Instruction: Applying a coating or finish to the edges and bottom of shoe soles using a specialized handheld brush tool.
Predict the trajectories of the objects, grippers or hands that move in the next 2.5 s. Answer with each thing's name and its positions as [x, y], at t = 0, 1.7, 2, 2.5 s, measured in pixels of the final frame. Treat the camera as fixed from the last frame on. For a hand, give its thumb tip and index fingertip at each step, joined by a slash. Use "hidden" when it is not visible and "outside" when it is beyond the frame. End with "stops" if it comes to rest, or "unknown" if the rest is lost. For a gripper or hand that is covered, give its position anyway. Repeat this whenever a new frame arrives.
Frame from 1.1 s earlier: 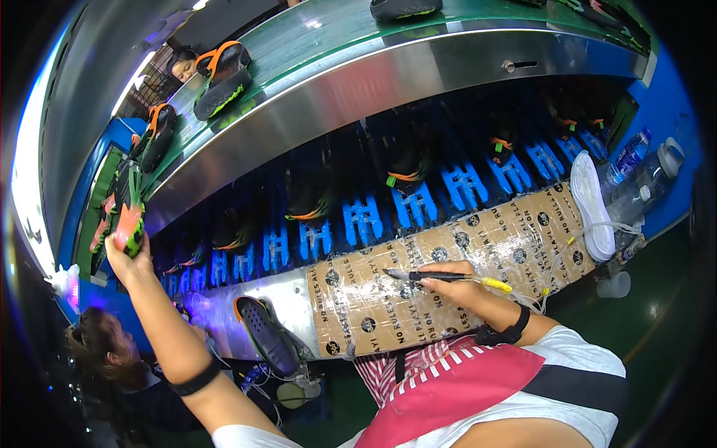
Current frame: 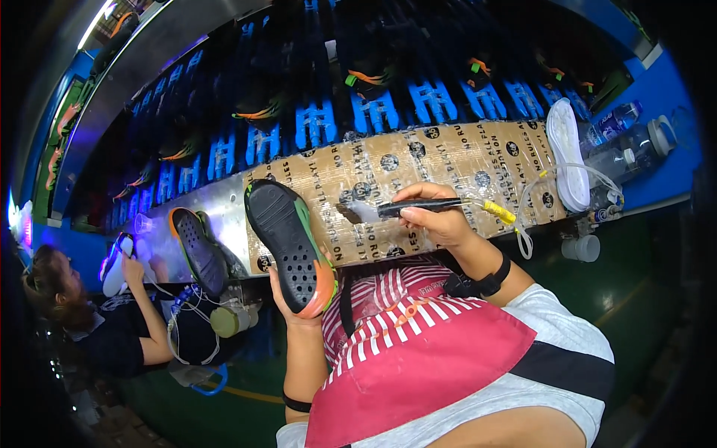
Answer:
black shoe sole with green and orange edge: [289, 246] [293, 242] [273, 241] [250, 257]
black brush tool with yellow connector and tube: [409, 207] [341, 295] [338, 309] [346, 290]
left hand: [272, 267]/[304, 244] [291, 280]/[325, 258] [277, 275]/[310, 255] [254, 281]/[283, 244]
right hand: [405, 212]/[396, 199] [323, 294]/[307, 285] [322, 305]/[308, 299] [327, 308]/[310, 297]

